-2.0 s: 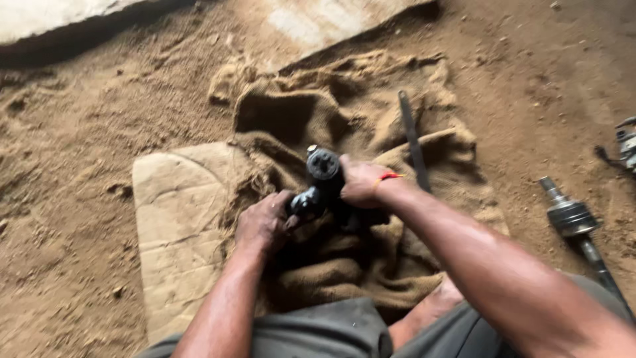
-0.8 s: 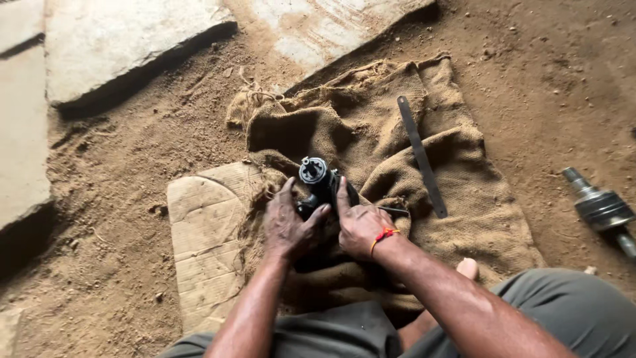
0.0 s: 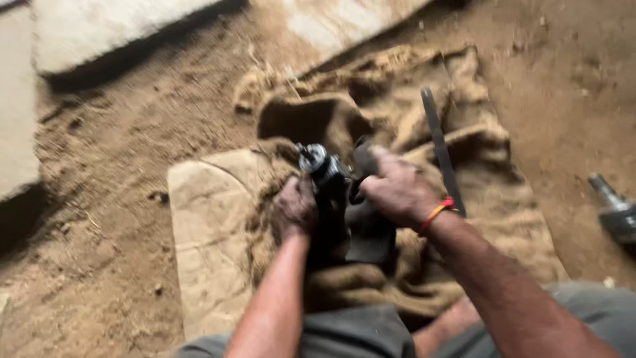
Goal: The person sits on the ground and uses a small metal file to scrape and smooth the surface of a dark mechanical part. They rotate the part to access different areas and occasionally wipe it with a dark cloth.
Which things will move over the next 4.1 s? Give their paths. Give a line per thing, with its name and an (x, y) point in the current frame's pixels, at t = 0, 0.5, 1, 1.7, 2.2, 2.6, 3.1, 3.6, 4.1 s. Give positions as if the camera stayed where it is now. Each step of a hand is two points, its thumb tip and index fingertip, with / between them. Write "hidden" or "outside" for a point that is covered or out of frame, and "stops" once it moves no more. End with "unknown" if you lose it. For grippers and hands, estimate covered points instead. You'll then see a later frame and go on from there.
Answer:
dark cloth: (370, 221) (341, 209) (342, 209) (344, 273) stops
small metal file: (416, 209) (416, 209) (416, 209) hidden hidden (399, 200) (387, 172) (354, 172) (343, 166)
right hand: (368, 188)/(369, 162) (346, 207)/(350, 166) (350, 215)/(352, 161) (400, 211)/(405, 192) (408, 212)/(407, 204) (411, 203)/(417, 203) (402, 170)/(391, 170) (364, 176)/(365, 171) (360, 167)/(364, 173)

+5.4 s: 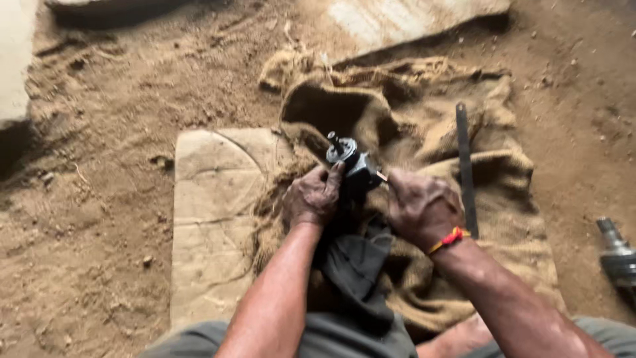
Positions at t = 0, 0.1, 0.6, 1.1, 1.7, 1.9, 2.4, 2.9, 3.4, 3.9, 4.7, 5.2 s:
black mechanical part: (353, 170) (351, 168) (354, 170) (352, 172) (352, 172) (350, 174) (356, 171) (357, 183) (357, 186) (351, 184) (333, 223) (347, 201)
small metal file: (383, 178) (375, 166) (387, 166) (379, 173) (377, 166) (372, 165) (385, 166) (402, 167) (380, 180) (379, 175) (374, 184) (426, 175)
left hand: (341, 165)/(330, 176) (339, 164)/(330, 170) (342, 165)/(335, 170) (340, 165)/(330, 175) (339, 167)/(331, 175) (342, 169)/(332, 177) (348, 175)/(331, 182) (358, 203)/(337, 190) (352, 213)/(336, 197) (346, 209)/(326, 198) (322, 199)/(333, 218) (348, 216)/(310, 180)
right hand: (392, 183)/(392, 185) (384, 170)/(390, 174) (391, 170)/(400, 176) (380, 177)/(385, 175) (380, 172)/(387, 178) (376, 176)/(384, 173) (384, 174)/(393, 178) (407, 171)/(412, 172) (389, 179)/(390, 174) (382, 180)/(388, 179) (377, 186)/(376, 190) (440, 183)/(433, 188)

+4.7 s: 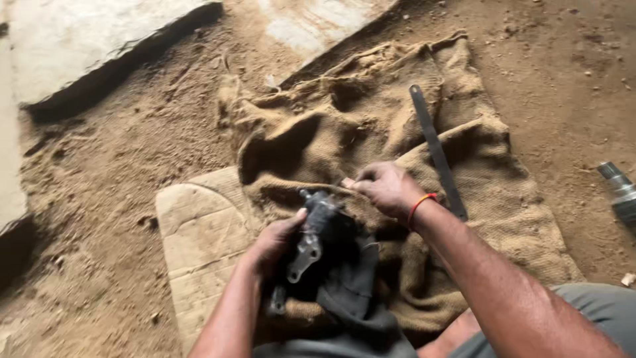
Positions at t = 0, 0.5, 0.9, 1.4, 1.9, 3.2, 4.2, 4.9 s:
black mechanical part: (320, 231) (328, 207) (332, 206) (323, 191) stops
small metal file: (350, 184) (379, 170) (384, 178) (350, 188) (331, 181) (325, 179) (320, 188) (332, 188)
left hand: (303, 212)/(320, 226) (330, 222)/(289, 196) (325, 228)/(301, 196) (315, 214)/(306, 199) (316, 217)/(311, 205) (312, 215)/(309, 200) (313, 220)/(305, 207) (317, 218)/(307, 204)
right hand: (352, 185)/(354, 188) (392, 176)/(390, 180) (398, 185)/(397, 182) (362, 193)/(363, 190) (339, 188)/(345, 187) (336, 190)/(340, 188) (328, 194)/(335, 193) (340, 195)/(347, 196)

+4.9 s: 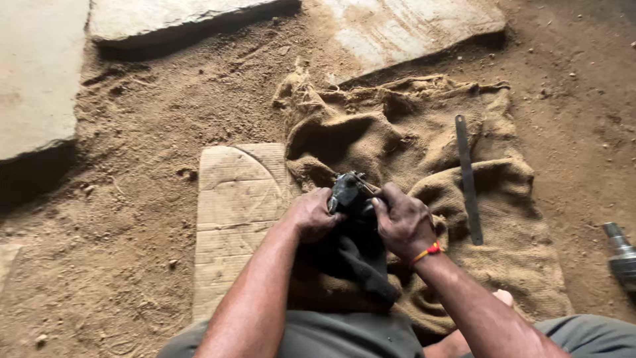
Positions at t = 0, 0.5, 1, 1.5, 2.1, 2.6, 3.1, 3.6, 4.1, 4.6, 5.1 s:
black mechanical part: (349, 196) (351, 197) (349, 198) (345, 198) (345, 196) (338, 195) (319, 184) (322, 185) (324, 183) (318, 191) (317, 190)
small metal file: (369, 190) (374, 192) (377, 194) (370, 193) (369, 192) (363, 188) (362, 186) (360, 184) (350, 170) (344, 180) (343, 175)
left hand: (343, 218)/(333, 203) (340, 216)/(335, 201) (341, 218)/(329, 203) (337, 215)/(331, 203) (335, 215)/(326, 193) (327, 212)/(313, 192) (301, 192)/(294, 183) (300, 191)/(298, 189) (297, 187)/(293, 185) (294, 196)/(291, 190) (292, 195)/(288, 192)
right hand: (375, 198)/(381, 201) (383, 197)/(391, 199) (387, 202)/(391, 207) (381, 203)/(387, 205) (377, 201)/(385, 203) (368, 195)/(375, 196) (367, 208)/(364, 210) (375, 188)/(371, 192) (355, 184)/(356, 185) (349, 180)/(353, 177) (350, 181)/(356, 182)

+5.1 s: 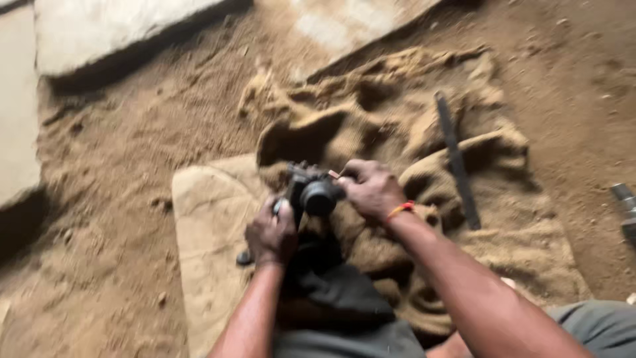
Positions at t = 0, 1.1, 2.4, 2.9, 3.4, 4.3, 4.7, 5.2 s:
black mechanical part: (311, 193) (313, 195) (343, 215) (349, 214) (349, 209) stops
small metal file: (336, 175) (348, 192) (391, 182) (394, 168) (403, 171) stops
left hand: (285, 203)/(282, 199) (288, 206)/(286, 199) (337, 244)/(313, 186) (353, 247)/(316, 186) (355, 239)/(317, 186) stops
right hand: (344, 182)/(351, 181) (358, 200)/(359, 196) (399, 189)/(399, 188) (383, 183)/(386, 186) (372, 190)/(372, 193) (363, 196)/(367, 198) (361, 191)/(368, 192) (365, 198)/(360, 194)

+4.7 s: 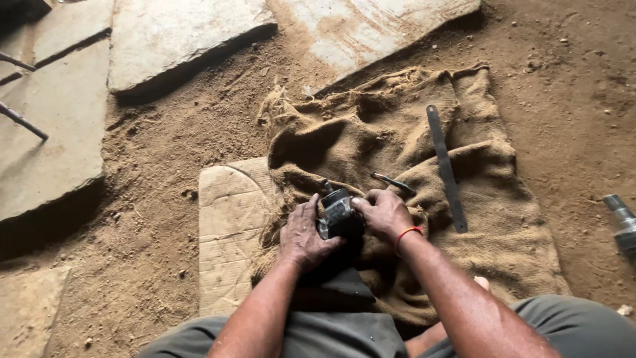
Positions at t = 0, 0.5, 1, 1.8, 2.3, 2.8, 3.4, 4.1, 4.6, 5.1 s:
right hand: (355, 200)/(363, 202) (356, 206)/(354, 202) (358, 202)/(359, 202) (359, 211)/(354, 205) (357, 200)/(360, 206) (365, 178)/(368, 211) (363, 181)/(364, 210) (358, 203)/(362, 203) (359, 198)/(368, 209) (355, 204)/(356, 206)

